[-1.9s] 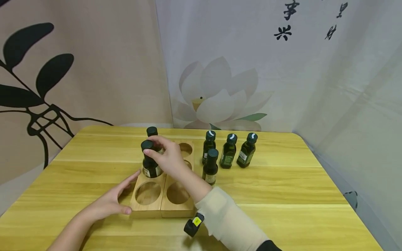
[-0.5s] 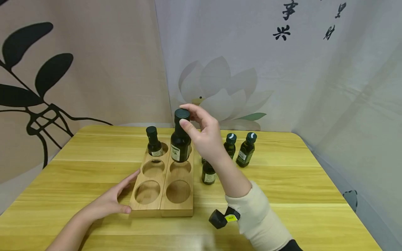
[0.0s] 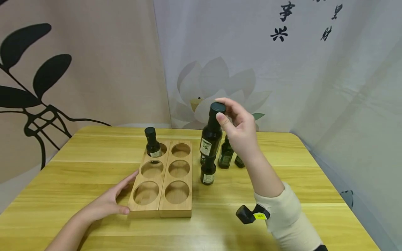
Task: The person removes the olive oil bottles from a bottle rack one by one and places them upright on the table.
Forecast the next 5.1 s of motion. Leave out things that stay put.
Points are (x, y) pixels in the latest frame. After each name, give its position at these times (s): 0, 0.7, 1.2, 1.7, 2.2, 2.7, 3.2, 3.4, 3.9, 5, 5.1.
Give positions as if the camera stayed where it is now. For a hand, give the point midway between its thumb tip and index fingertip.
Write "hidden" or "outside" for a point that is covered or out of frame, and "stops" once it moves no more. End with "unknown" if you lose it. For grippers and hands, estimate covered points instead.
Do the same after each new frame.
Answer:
dark olive oil bottle: (212, 133) (235, 137) (234, 154) (230, 164) (229, 170) stops
right hand: (212, 108) (240, 118) (237, 136) (232, 149) (229, 154) (232, 144) (215, 129) (204, 125) (170, 121) (147, 127) (147, 128)

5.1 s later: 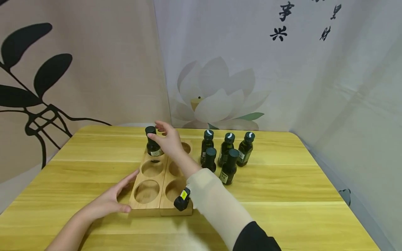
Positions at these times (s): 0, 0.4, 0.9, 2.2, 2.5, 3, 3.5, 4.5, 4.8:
dark olive oil bottle: (153, 144) (153, 144) (155, 143) (160, 122) (166, 119) (189, 117) (220, 118) (262, 133) (261, 143)
right hand: (147, 127) (146, 129) (148, 129) (151, 101) (158, 96) (184, 92) (220, 93) (266, 114) (264, 125)

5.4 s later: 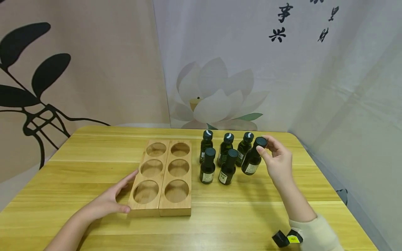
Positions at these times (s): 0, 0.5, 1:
dark olive oil bottle: (253, 158) (249, 167) hidden
right hand: (255, 142) (250, 151) unknown

